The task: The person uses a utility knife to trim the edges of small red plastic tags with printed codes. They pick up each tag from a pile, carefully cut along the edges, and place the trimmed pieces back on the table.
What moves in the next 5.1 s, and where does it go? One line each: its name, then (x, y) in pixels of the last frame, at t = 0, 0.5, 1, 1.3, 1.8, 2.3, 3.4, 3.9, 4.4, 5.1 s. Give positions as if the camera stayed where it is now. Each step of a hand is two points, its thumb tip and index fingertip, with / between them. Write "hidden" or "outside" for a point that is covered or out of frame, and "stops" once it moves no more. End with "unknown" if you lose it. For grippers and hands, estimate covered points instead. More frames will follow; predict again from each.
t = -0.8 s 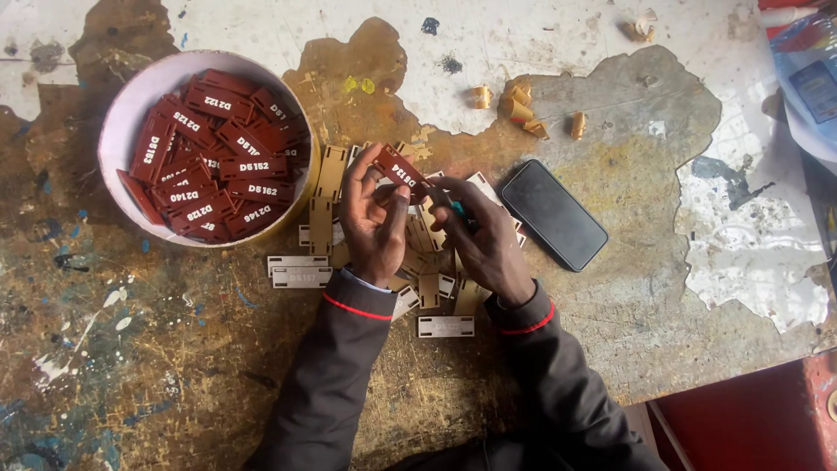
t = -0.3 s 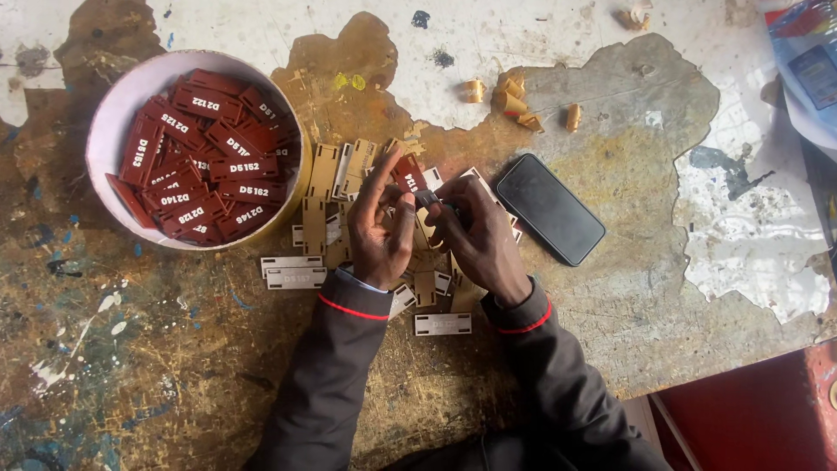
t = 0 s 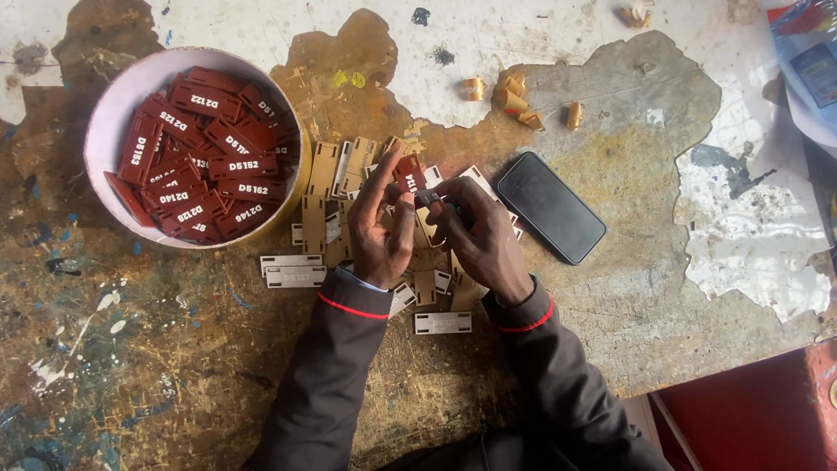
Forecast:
red plastic tag printed D5 124: (409, 179) (409, 178) (410, 178) (409, 178) (407, 178) (399, 176) (393, 161) (394, 164) (405, 166) (413, 170)
teal and red utility knife: (452, 208) (452, 209) (452, 209) (452, 209) (452, 210) (467, 202) (486, 194) (458, 211) stops
left hand: (403, 195)/(393, 150) (401, 192)/(388, 144) (407, 195)/(389, 141) (406, 195)/(389, 142) (407, 198)/(389, 148) (397, 189)/(364, 141) (395, 185)/(372, 140) (396, 184)/(378, 140) (395, 188)/(393, 145) (399, 190)/(400, 148)
right hand: (432, 206)/(433, 195) (429, 206)/(426, 197) (430, 205)/(428, 197) (431, 206)/(427, 196) (430, 205)/(426, 197) (444, 198)/(442, 179) (476, 198)/(487, 143) (435, 223)/(427, 186) (439, 220)/(426, 188) (447, 222)/(424, 189)

